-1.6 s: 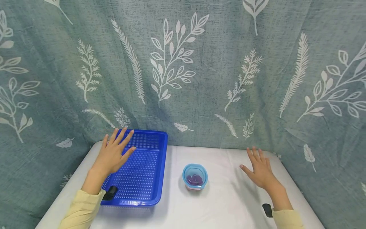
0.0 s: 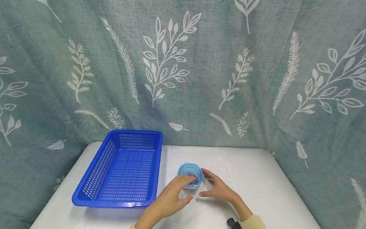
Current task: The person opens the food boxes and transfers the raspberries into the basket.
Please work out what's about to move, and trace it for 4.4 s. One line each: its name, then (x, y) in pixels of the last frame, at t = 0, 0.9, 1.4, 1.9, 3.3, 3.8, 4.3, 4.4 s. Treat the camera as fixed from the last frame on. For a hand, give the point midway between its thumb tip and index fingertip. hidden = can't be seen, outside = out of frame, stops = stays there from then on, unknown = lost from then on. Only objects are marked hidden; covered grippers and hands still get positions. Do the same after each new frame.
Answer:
left hand: (198, 183) (191, 179) (191, 181) (192, 183) (192, 183) (192, 183) (193, 181) (193, 180)
right hand: (204, 178) (198, 177) stops

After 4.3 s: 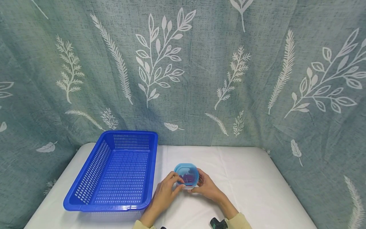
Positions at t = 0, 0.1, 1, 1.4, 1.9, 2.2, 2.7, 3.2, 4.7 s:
light blue plastic lid: (186, 174) (186, 174) (187, 168) (185, 164) (181, 160) (181, 159) (179, 158) (178, 159) (175, 163)
left hand: (188, 182) (189, 181) (189, 169) (187, 165) (183, 159) (183, 158) (181, 154) (179, 153) (177, 155)

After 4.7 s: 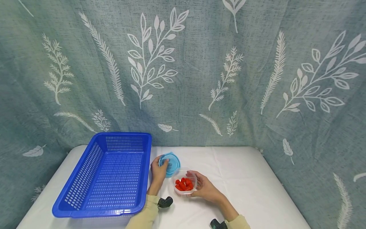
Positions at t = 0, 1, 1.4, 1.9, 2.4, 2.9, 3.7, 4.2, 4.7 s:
left hand: (171, 156) (172, 155) (173, 155) (176, 155) (181, 161) (183, 165) (188, 175) (189, 182) (188, 185)

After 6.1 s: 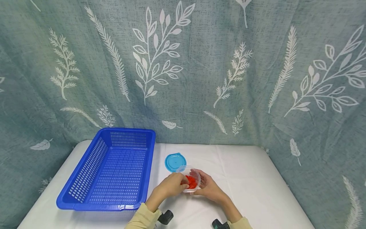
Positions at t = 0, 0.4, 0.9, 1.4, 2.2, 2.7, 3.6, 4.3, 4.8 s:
red raspberry: hidden hidden hidden hidden (164, 159) (143, 145) (128, 142) (130, 156) (130, 158)
left hand: (193, 184) (192, 183) (192, 182) (190, 178) (171, 160) (150, 144) (135, 142) (137, 155) (136, 154)

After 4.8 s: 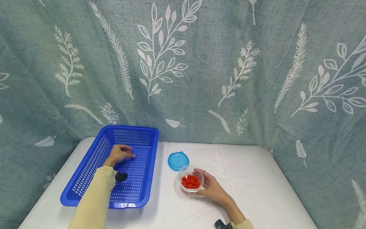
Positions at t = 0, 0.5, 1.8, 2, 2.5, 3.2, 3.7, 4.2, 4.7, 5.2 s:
left hand: (139, 152) (141, 141) (196, 176) (196, 180) (195, 179) (195, 181) stops

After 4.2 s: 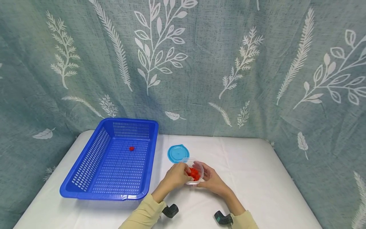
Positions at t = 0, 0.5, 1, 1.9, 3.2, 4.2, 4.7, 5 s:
red raspberry: hidden hidden hidden hidden (190, 174) (146, 129) (132, 119) (129, 129)
left hand: (195, 174) (196, 173) (196, 175) (196, 174) (196, 172) (154, 127) (139, 118) (137, 128)

